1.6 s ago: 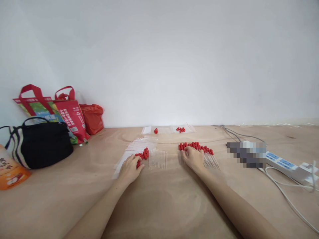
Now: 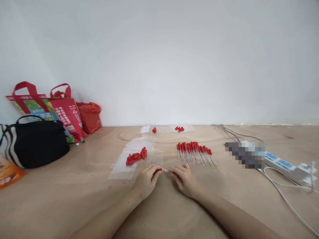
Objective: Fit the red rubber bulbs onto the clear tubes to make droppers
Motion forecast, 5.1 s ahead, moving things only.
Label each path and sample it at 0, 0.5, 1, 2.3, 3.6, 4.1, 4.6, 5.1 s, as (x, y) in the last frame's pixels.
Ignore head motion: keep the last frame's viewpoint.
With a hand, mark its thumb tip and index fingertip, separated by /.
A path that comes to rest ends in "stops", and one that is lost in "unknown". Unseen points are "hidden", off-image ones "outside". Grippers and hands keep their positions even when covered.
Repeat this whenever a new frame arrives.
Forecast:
red rubber bulb: (159, 171) (161, 176) (160, 177) (191, 146) hidden hidden hidden hidden
clear glass tube: (169, 171) (170, 175) (169, 177) (194, 156) hidden hidden hidden hidden
red rubber bulb: hidden hidden hidden hidden (141, 156) (158, 167) (160, 170) (160, 170)
clear glass tube: hidden hidden hidden hidden (163, 158) (179, 165) (170, 170) (169, 171)
left hand: (160, 171)/(163, 173) (162, 177)/(165, 179) (162, 179)/(163, 180) (143, 161)/(143, 156) (144, 155)/(144, 151) (159, 169)/(162, 166) (161, 171)/(164, 169) (161, 171)/(163, 170)
right hand: (173, 174)/(168, 175) (179, 176)/(167, 174) (174, 178)/(170, 179) (189, 149)/(191, 147) (163, 153)/(164, 159) (181, 168)/(178, 167) (174, 172)/(171, 173) (172, 174)/(169, 175)

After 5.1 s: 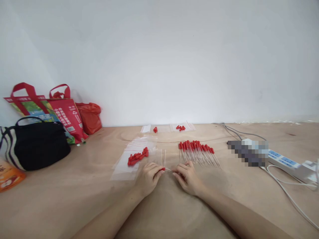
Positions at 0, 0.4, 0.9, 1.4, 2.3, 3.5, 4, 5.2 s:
red rubber bulb: (162, 169) (163, 175) (163, 178) (163, 170) (180, 146) stops
clear glass tube: (171, 171) (171, 175) (171, 177) (172, 171) hidden hidden hidden hidden
red rubber bulb: hidden hidden hidden hidden hidden (155, 162) (164, 168) (163, 177)
clear glass tube: hidden hidden hidden hidden hidden (169, 152) (177, 166) (172, 176)
left hand: (164, 171)/(166, 170) (164, 175)/(166, 178) (165, 178)/(165, 181) (160, 169)/(163, 166) (139, 158)/(139, 156) (155, 165)/(158, 163) (164, 171)/(168, 169) (166, 178)/(167, 180)
right hand: (175, 174)/(171, 175) (175, 174)/(170, 175) (174, 177)/(173, 181) (175, 172)/(172, 175) (173, 153)/(176, 156) (169, 153)/(170, 155) (180, 169)/(178, 172) (175, 176)/(173, 180)

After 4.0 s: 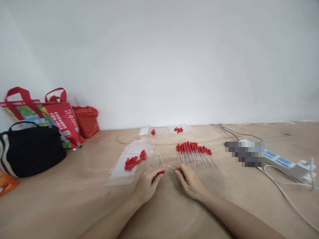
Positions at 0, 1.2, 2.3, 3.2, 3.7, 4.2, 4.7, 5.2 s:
red rubber bulb: (161, 172) (161, 181) (174, 148) stops
clear glass tube: (175, 169) (170, 180) (175, 158) stops
clear glass tube: hidden hidden hidden (171, 158) (172, 171) (170, 175) (170, 180) (169, 181)
left hand: (162, 175)/(165, 172) (164, 182)/(165, 184) (139, 164)/(138, 160) (154, 179)/(157, 179) (158, 175)/(161, 175) (160, 175)/(163, 174) (161, 180)/(164, 182) (163, 182)/(165, 184)
right hand: (177, 172)/(176, 175) (173, 179)/(171, 184) (176, 153)/(176, 150) (174, 161)/(174, 163) (177, 174)/(172, 174) (174, 180)/(168, 178) (174, 180)/(169, 183) (173, 180)/(169, 183)

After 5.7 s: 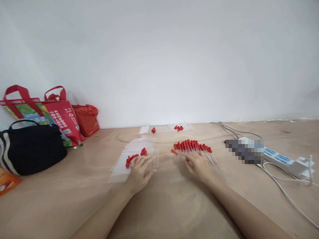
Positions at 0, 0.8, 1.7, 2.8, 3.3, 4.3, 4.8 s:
red rubber bulb: (174, 152) (205, 148) (209, 150) stops
clear glass tube: (184, 158) (211, 158) hidden hidden hidden hidden hidden
red rubber bulb: hidden hidden hidden (144, 162) (158, 167) (160, 176) (159, 179)
clear glass tube: hidden hidden hidden (172, 154) (169, 168) (168, 175) (167, 178)
clear plastic bag: (122, 172) (122, 173) (136, 169) (143, 173) (139, 172) stops
left hand: (154, 169)/(156, 159) (139, 162)/(139, 157) (142, 163)/(144, 158) (149, 162)/(149, 163) (157, 168)/(162, 166) (162, 176)/(165, 178) (165, 179)/(166, 182)
right hand: (184, 160)/(181, 156) (203, 150)/(203, 149) (157, 154)/(160, 154) (178, 161)/(173, 156) (173, 170)/(169, 170) (174, 174)/(165, 174) (169, 177)/(168, 182)

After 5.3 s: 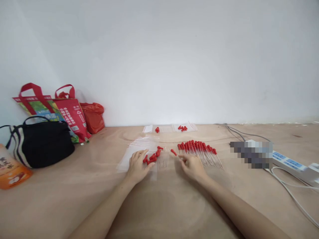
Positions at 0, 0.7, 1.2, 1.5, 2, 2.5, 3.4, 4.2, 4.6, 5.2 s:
red rubber bulb: hidden hidden hidden (158, 146) (159, 150) (163, 169) (164, 176) (166, 165) (180, 147) hidden
clear glass tube: hidden hidden hidden (170, 156) (185, 163) (173, 169) (172, 175) (175, 168) (183, 157) hidden
left hand: (153, 163)/(150, 151) (151, 166)/(151, 160) (152, 152)/(154, 151) (160, 149)/(161, 149) (158, 152)/(158, 154) (162, 169)/(167, 169) (166, 176)/(167, 180) (162, 172)/(164, 162) (152, 169)/(153, 156) (160, 156)/(158, 154)
right hand: (181, 161)/(178, 160) (174, 154)/(175, 153) (171, 156)/(174, 160) (171, 154)/(174, 158) (185, 162)/(186, 165) (177, 172)/(175, 173) (175, 175)/(172, 177) (176, 168)/(174, 170) (183, 150)/(184, 150) (175, 156)/(177, 158)

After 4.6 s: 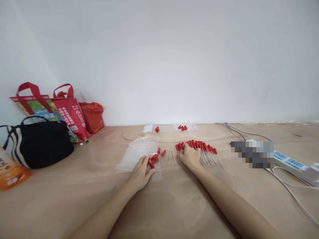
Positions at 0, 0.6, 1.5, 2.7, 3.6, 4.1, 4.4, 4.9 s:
red rubber bulb: hidden (155, 155) (166, 169) (165, 173) (165, 175) (166, 178) (165, 171) (175, 146)
clear glass tube: hidden (172, 157) (176, 167) (173, 173) (174, 175) (173, 178) (173, 173) (177, 156)
left hand: (153, 169)/(153, 155) (160, 155)/(158, 154) (165, 171)/(170, 168) (166, 174)/(169, 177) (167, 175)/(169, 178) (168, 179)/(171, 182) (166, 173)/(169, 170) (154, 165)/(153, 158)
right hand: (183, 150)/(184, 149) (175, 155)/(177, 157) (182, 170)/(174, 167) (182, 172)/(172, 172) (180, 175)/(175, 176) (176, 176)/(176, 185) (174, 176)/(175, 181) (177, 151)/(177, 150)

